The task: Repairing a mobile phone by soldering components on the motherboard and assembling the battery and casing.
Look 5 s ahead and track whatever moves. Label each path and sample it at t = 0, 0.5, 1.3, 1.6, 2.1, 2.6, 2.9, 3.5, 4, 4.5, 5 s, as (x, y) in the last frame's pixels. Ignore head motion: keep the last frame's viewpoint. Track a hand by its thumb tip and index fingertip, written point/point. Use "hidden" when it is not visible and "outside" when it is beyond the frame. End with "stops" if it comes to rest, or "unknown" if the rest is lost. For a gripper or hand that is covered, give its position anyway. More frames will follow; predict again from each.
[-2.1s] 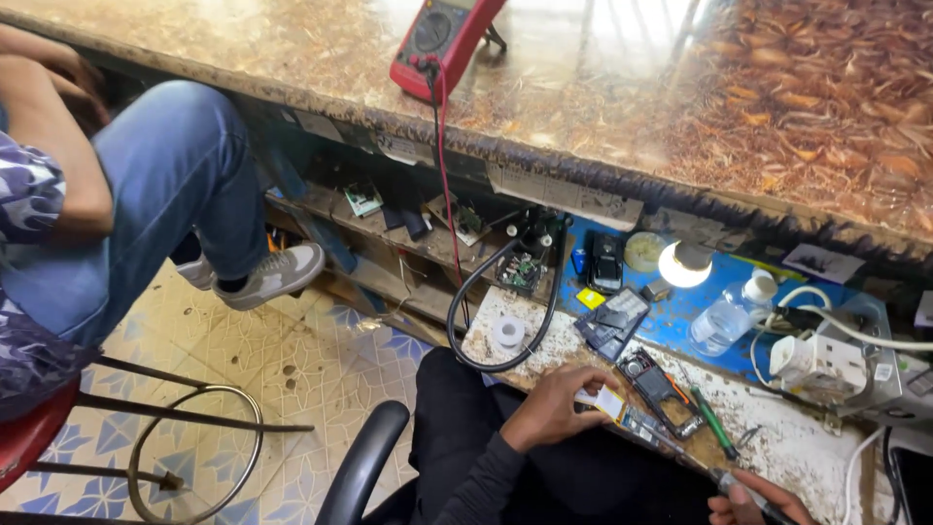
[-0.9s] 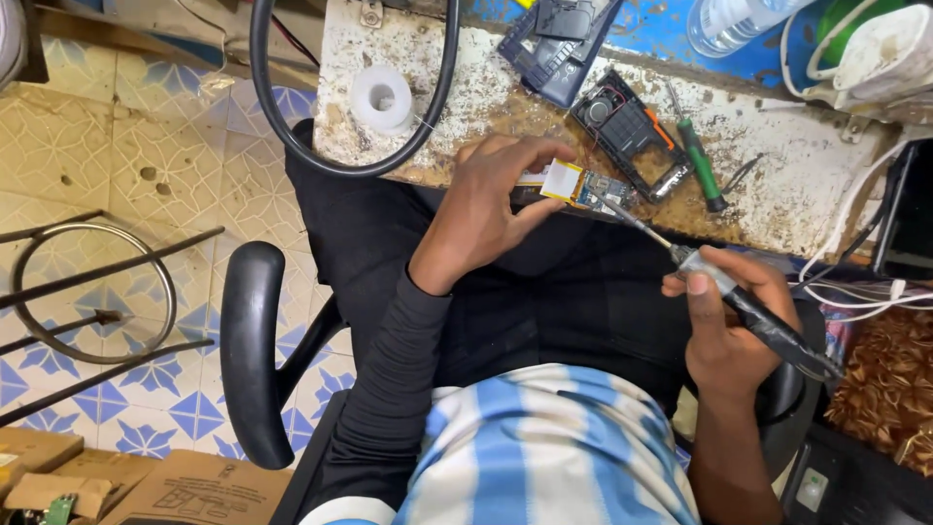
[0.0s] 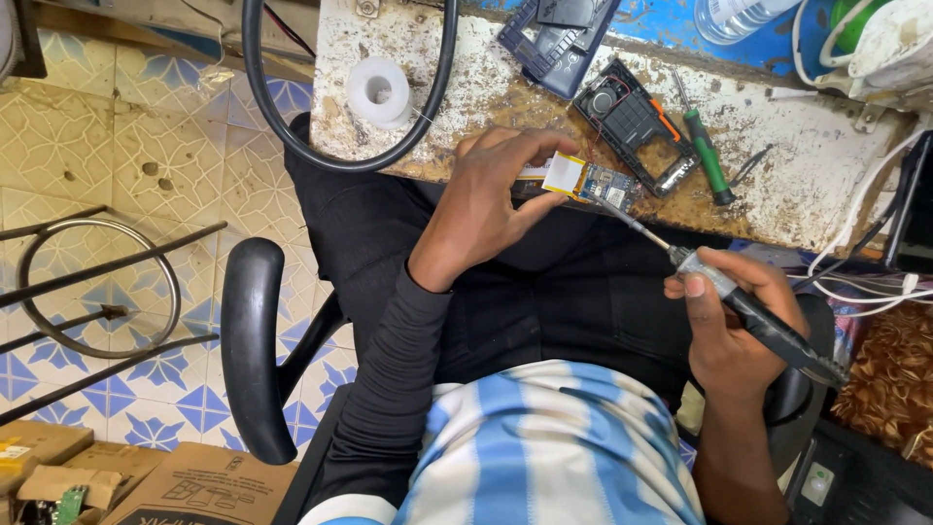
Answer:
soldering iron: (714, 280) (712, 280) outside hidden hidden hidden hidden hidden hidden hidden hidden
phone motherboard with screen: (588, 181) (587, 180) (603, 189) (608, 203) (604, 204) (594, 207) (594, 201) (600, 214) (593, 179) (590, 180) (622, 157)
left hand: (565, 197)/(574, 151) (562, 197)/(572, 151) (576, 200)/(591, 150) (580, 212)/(593, 160) (579, 208)/(593, 158) (567, 221)/(579, 165) (564, 219)/(579, 163) (567, 221)/(577, 159) (576, 200)/(583, 134) (572, 200)/(580, 133) (601, 172)/(601, 120)
right hand: (694, 275)/(706, 254) (693, 278)/(704, 256) outside unknown

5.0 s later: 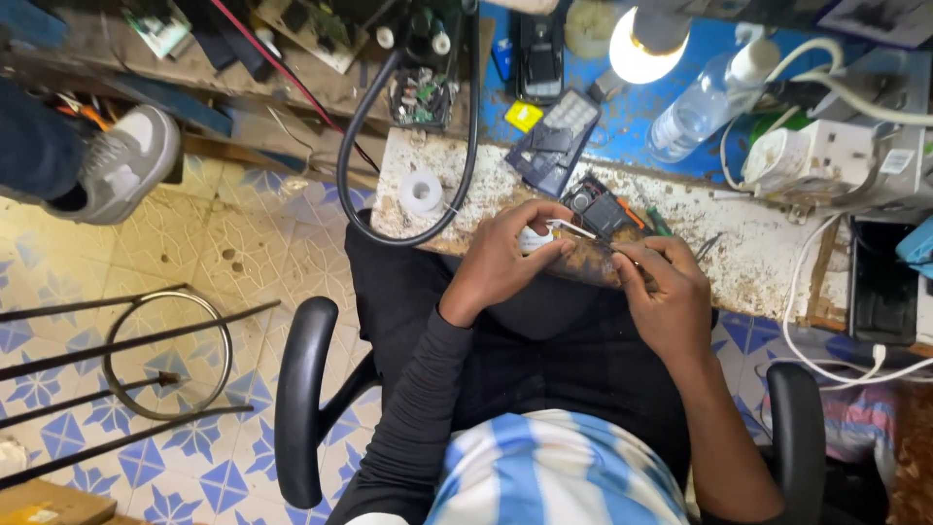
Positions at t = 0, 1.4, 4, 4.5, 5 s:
phone motherboard with screen: (590, 238) (605, 225) (627, 343) (621, 347) (628, 352)
black and orange phone casing: (602, 213) (610, 219) (639, 336) stops
left hand: (572, 247)/(570, 212) (579, 295)/(574, 266) (607, 371)/(621, 325) (593, 360)/(609, 328) (605, 372)/(618, 324)
right hand: (621, 252)/(617, 244) (604, 260)/(633, 219) unknown

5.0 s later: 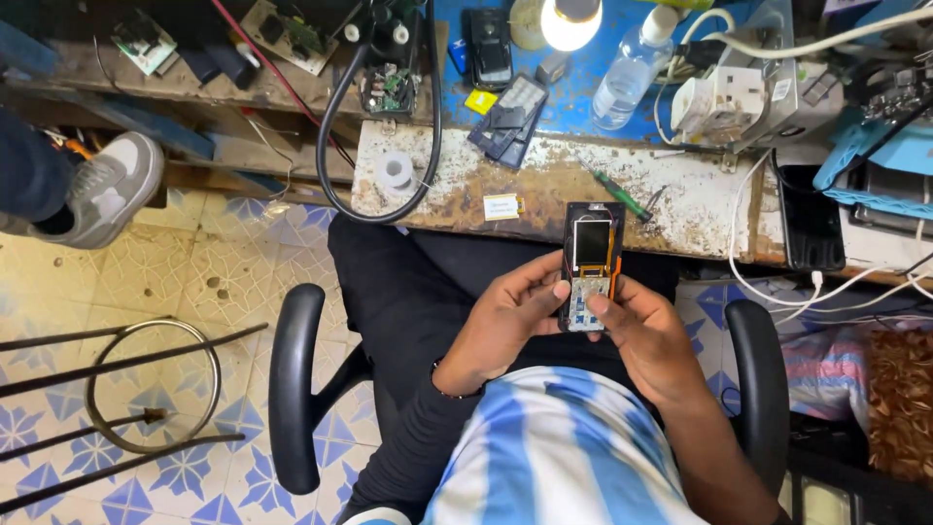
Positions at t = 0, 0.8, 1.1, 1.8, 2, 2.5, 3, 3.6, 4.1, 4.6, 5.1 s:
phone motherboard with screen: (589, 274) (591, 270) (588, 271) (587, 271) (592, 275) (593, 263) (586, 268) (573, 261) stops
black and orange phone casing: (593, 262) (588, 262) (587, 264) (589, 264) (593, 270) (594, 256) (588, 260) (570, 253) (564, 243) stops
left hand: (569, 288)/(577, 250) (581, 313)/(578, 248) (583, 328)/(578, 249) (583, 335)/(583, 249) (564, 310)/(580, 259) (568, 293)/(579, 243) (564, 291)/(564, 241) (567, 288)/(561, 239) (554, 277)/(555, 231) (557, 285)/(559, 240) (559, 285)/(559, 236)
right hand: (595, 297)/(583, 293) (605, 284)/(589, 294) (604, 287)/(590, 299) (600, 284)/(587, 303) (604, 293)/(582, 283) (606, 274)/(595, 272) unknown

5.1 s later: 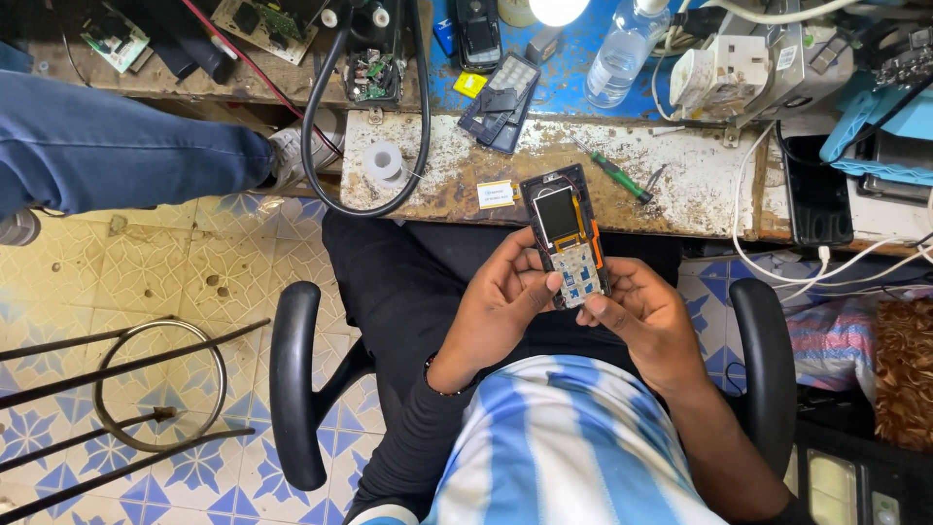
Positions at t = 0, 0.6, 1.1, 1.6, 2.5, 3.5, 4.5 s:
phone motherboard with screen: (567, 245) (584, 261) (584, 260) (587, 261) (590, 254) (587, 262) (583, 257)
black and orange phone casing: (566, 235) (584, 251) (584, 252) (588, 251) (587, 247) stops
left hand: (555, 279)/(554, 227) (562, 288)/(567, 235) (560, 282)/(566, 232) (565, 286)/(571, 234) (567, 284)/(572, 236) (568, 298)/(574, 249) (574, 285)/(577, 248)
right hand: (593, 303)/(591, 270) (596, 294)/(588, 282) (590, 289)/(586, 285) (595, 285)/(584, 289) (591, 284)/(585, 284) (578, 296)/(589, 301) (593, 291)/(597, 275)

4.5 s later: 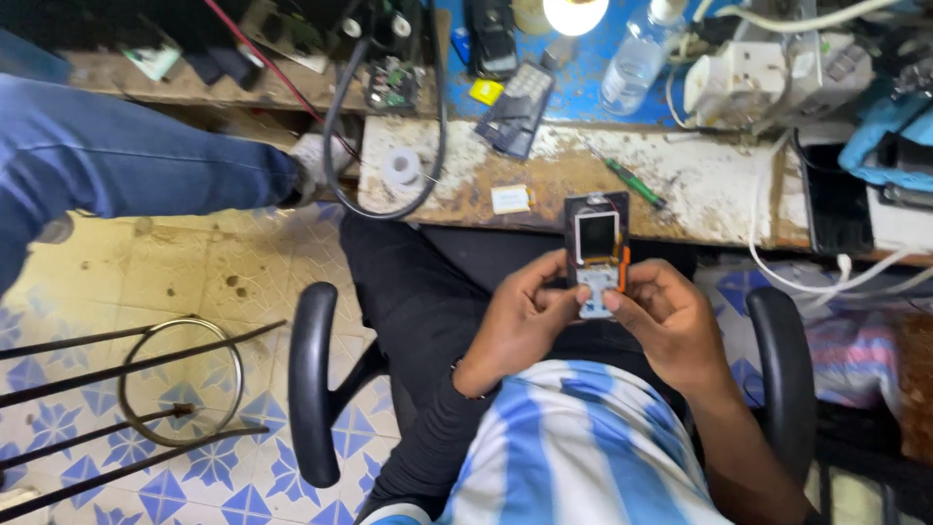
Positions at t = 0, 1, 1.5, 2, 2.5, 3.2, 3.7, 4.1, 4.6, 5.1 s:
phone motherboard with screen: (596, 264) (591, 257) (573, 270) (576, 256) (531, 256) (557, 283) (570, 293) (573, 295) (564, 294) (559, 287)
black and orange phone casing: (598, 251) (590, 247) (574, 262) (575, 248) (530, 251) (559, 274) (572, 284) (576, 286) (568, 284) (564, 278)
left hand: (587, 292)/(590, 255) (588, 292)/(587, 248) (593, 291)/(589, 240) (597, 286)/(580, 248) (549, 257)/(543, 223) (558, 316)/(573, 247) (562, 318)/(585, 258) (576, 321)/(594, 261) (566, 289)/(580, 255) (588, 289)/(584, 257)

